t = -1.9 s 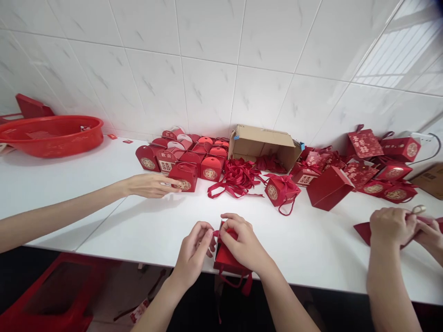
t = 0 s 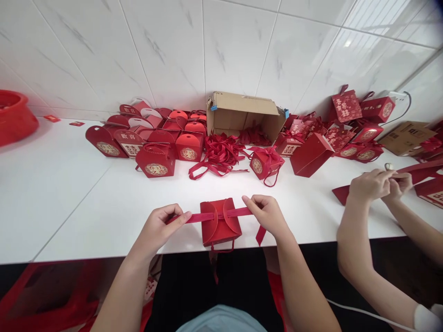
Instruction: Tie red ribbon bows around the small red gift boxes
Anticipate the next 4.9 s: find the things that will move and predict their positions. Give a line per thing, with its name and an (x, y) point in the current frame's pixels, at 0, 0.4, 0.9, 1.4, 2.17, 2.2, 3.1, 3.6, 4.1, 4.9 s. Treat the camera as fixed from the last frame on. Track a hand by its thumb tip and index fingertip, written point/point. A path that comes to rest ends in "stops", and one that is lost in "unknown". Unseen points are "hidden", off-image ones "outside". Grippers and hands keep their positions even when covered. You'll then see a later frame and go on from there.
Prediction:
small red gift box: (221, 222) (220, 222) (219, 222) (220, 223) (218, 220) (218, 220) (216, 224) (214, 237) (215, 247) (219, 250)
red satin ribbon: (220, 215) (219, 216) (219, 217) (219, 217) (216, 213) (216, 213) (214, 214) (212, 218) (215, 227) (219, 230)
left hand: (192, 212)/(179, 225) (192, 214)/(180, 228) (194, 218)/(185, 230) (192, 219)/(188, 220) (173, 220)/(180, 208) (171, 220)/(178, 208) (138, 207)/(139, 217) (167, 167)/(173, 175) (187, 151)/(181, 143) (207, 167)/(196, 150)
right hand: (244, 198)/(258, 213) (247, 199)/(262, 213) (246, 202)/(258, 215) (245, 201)/(248, 209) (252, 216)/(246, 214) (254, 215)/(248, 212) (278, 197)/(280, 198) (280, 175)/(276, 174) (279, 165)/(272, 170) (249, 153)/(249, 154)

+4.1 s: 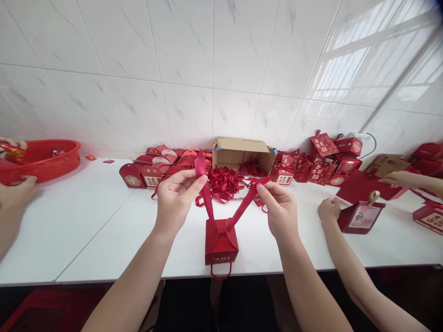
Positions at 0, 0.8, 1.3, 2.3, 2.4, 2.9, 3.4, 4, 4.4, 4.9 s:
small red gift box: (221, 242) (224, 242) (223, 242) (224, 239) (224, 240) (225, 240) (224, 241) (225, 239) (230, 238) (228, 238)
red satin ribbon: (221, 226) (224, 227) (228, 199) (226, 221) (225, 229) (225, 232) (224, 233) (225, 232) (235, 221) (230, 223)
left hand: (207, 179)/(203, 175) (218, 186)/(212, 178) (226, 198)/(220, 182) (179, 211)/(171, 203) (168, 224)/(159, 217) (211, 230)/(210, 227) (218, 233)/(210, 231) (215, 233)/(205, 228) (226, 221)/(226, 215) (228, 221)/(225, 214)
right hand: (260, 187)/(257, 191) (241, 179)/(242, 180) (234, 196)/(232, 200) (277, 219)/(273, 219) (283, 230)/(280, 232) (244, 231)/(240, 221) (238, 227)/(242, 239) (249, 226)/(253, 241) (248, 225)/(242, 229) (231, 228)/(225, 227)

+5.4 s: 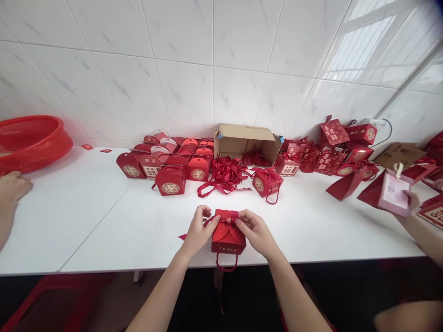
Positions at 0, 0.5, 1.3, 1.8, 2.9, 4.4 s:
red satin ribbon: (227, 218) (231, 219) (236, 213) (236, 217) (231, 224) (230, 236)
left hand: (216, 216)/(210, 213) (217, 219)/(205, 229) (237, 187)/(249, 203) (228, 224)/(231, 224) (226, 225)/(230, 225) (225, 232)/(226, 232)
right hand: (236, 220)/(234, 222) (236, 219)/(235, 223) (234, 222)/(231, 231) (234, 219)/(237, 229) (233, 229)/(228, 230) (239, 227)/(237, 220)

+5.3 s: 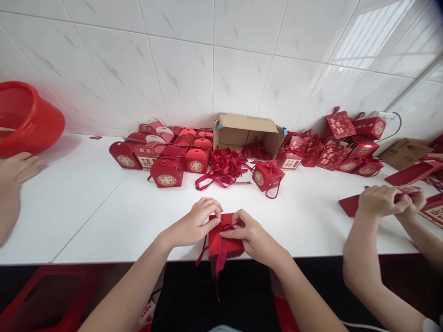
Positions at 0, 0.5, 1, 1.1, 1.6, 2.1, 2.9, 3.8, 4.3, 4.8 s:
small red gift box: (225, 237) (225, 238) (225, 239) (225, 239) (227, 239) (226, 239) (229, 240) (236, 236) (237, 233) (233, 234)
red satin ribbon: (223, 232) (223, 234) (222, 236) (224, 236) (226, 234) (230, 232) (231, 234) (237, 227) (237, 226) (231, 230)
left hand: (220, 219)/(219, 224) (223, 221)/(219, 233) (225, 223)/(214, 228) (227, 224)/(215, 229) (230, 225)/(227, 228) (231, 228)/(227, 230) (233, 231)/(225, 235) (237, 226)/(229, 229) (232, 218)/(223, 229) (230, 217)/(221, 224)
right hand: (234, 233)/(217, 235) (233, 235)/(217, 238) (236, 232)/(218, 238) (238, 230)/(222, 237) (238, 223)/(244, 226) (243, 220)/(251, 224) (246, 222)/(260, 226) (252, 216)/(262, 219) (248, 222)/(243, 214) (236, 223)/(234, 227)

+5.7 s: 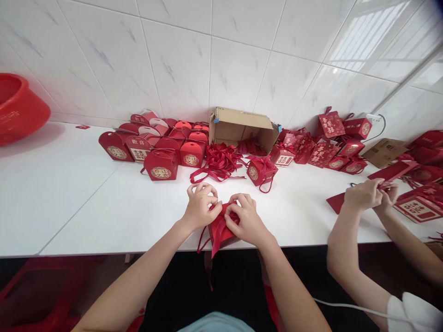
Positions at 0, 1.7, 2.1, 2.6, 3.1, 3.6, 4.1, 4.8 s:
small red gift box: (224, 229) (319, 176) stops
red satin ribbon: (219, 222) (323, 169) stops
small red gift box with bow: (261, 171) (261, 171) (261, 171) (253, 177) (220, 224) (217, 226) (215, 227) (211, 230)
left hand: (221, 202)/(214, 214) (186, 207)/(184, 204) (186, 208)/(184, 205) (186, 209)/(185, 206) (218, 209)/(222, 198) (216, 212)/(212, 220) (216, 214)/(204, 220) (217, 223)/(201, 225)

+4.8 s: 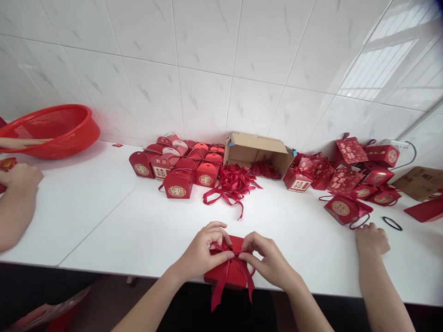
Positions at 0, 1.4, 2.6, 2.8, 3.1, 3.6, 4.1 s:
small red gift box with bow: (229, 264) (267, 237) (303, 188) stops
small red gift box: (179, 184) (179, 184) (210, 232) (210, 232) (213, 234) (219, 234) (220, 234)
red satin ribbon: (223, 198) (223, 198) (226, 199) (248, 198) (309, 202) (273, 233) (257, 239)
left hand: (232, 253)/(216, 253) (196, 209)/(189, 197) (198, 237)/(192, 214) (204, 230)/(199, 213) (205, 232)/(202, 215) (213, 227)/(219, 219) (220, 228)/(225, 223)
right hand: (241, 255)/(244, 253) (268, 255)/(287, 229) (247, 208)/(243, 209) (273, 186)/(267, 186) (400, 173)/(397, 173) (261, 215)/(263, 223) (237, 228)/(240, 237)

